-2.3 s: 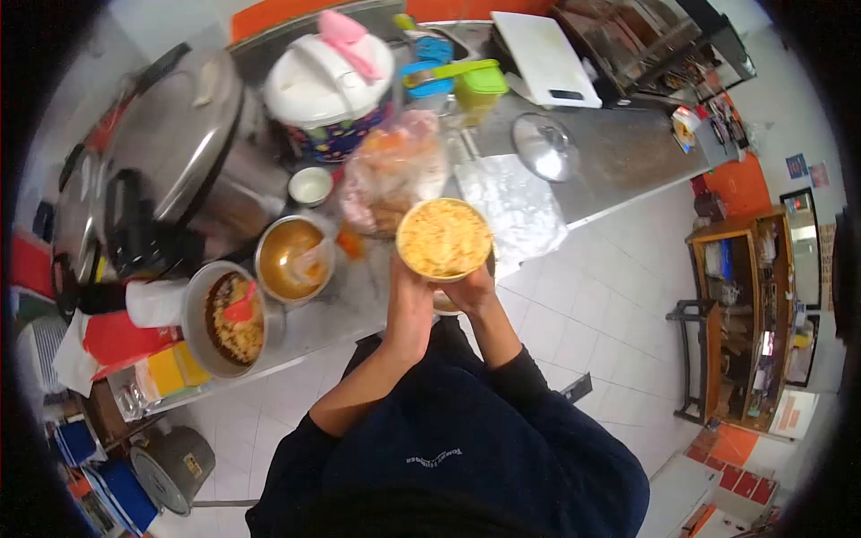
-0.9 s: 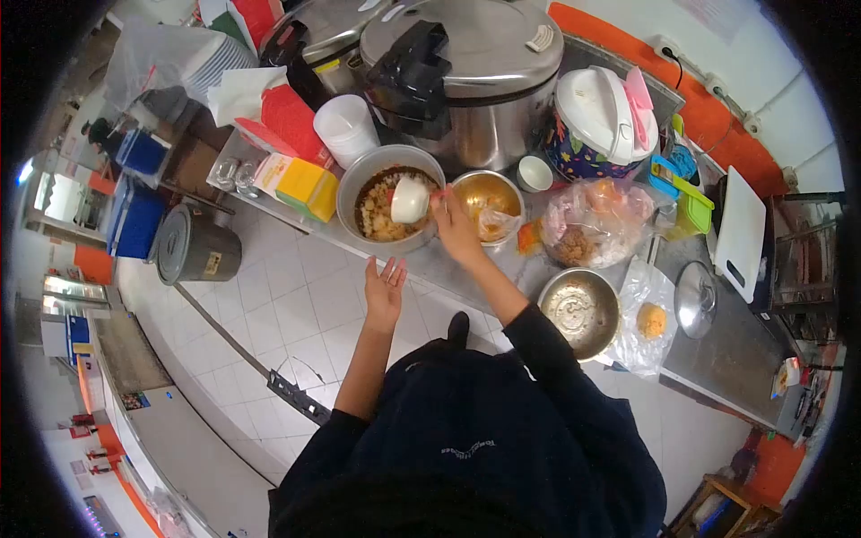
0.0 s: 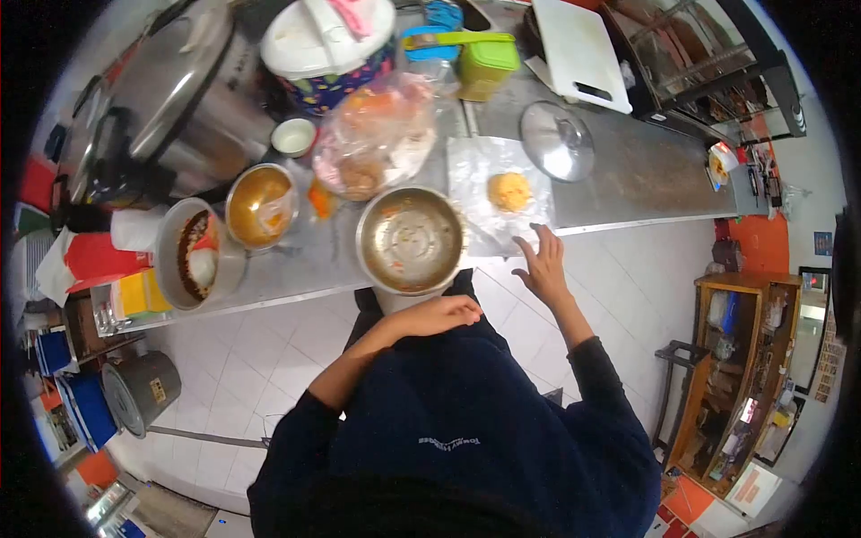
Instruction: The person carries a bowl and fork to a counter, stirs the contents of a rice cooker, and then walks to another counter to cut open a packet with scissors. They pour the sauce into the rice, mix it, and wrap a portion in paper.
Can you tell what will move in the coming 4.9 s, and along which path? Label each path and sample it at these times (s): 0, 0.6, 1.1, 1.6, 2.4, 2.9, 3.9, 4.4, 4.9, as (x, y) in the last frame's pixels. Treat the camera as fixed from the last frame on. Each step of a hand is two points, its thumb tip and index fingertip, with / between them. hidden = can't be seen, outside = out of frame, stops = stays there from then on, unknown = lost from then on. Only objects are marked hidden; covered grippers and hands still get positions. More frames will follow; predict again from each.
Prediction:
round steel pot lid: (557, 141) (557, 141) (557, 141) (560, 138) (585, 139) stops
left hand: (463, 313)/(469, 307) (502, 253)/(502, 242) (490, 181)/(489, 179) (541, 217)/(551, 189) (540, 201)/(535, 175) (538, 197)/(521, 175) (498, 209)/(508, 192) (497, 185)/(502, 165) (502, 210)/(505, 193)
right hand: (517, 265)/(517, 236) (561, 242)/(560, 236) (555, 182)/(553, 182) (565, 159)/(564, 147) (515, 152)/(510, 134) (539, 182)/(521, 174) (548, 205)/(544, 194) (536, 178)/(535, 166) (544, 204)/(541, 194)

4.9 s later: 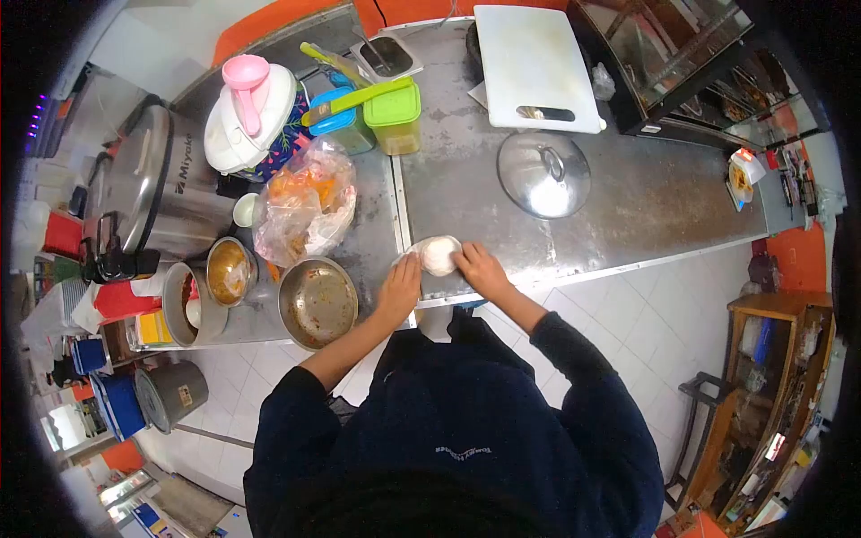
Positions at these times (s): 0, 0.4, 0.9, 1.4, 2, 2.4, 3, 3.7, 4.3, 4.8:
white wrapping paper: (439, 254) (438, 256) (541, 265) (735, 288) (773, 211) (770, 179) (761, 165) (721, 204) (724, 205) (728, 203)
left hand: (416, 278)/(417, 260) (415, 260)/(404, 249) (525, 273)/(524, 261) (732, 286)/(728, 277) (767, 193)/(763, 194) (769, 165)/(766, 166) (765, 165)/(754, 155) unknown
right hand: (464, 268)/(459, 257) (445, 292)/(441, 257) (526, 275)/(562, 243) (723, 306)/(741, 288) (782, 231)/(788, 221) (772, 190)/(778, 183) (769, 172)/(761, 165) (725, 204)/(722, 188) (729, 210)/(725, 196) (731, 211)/(731, 195)

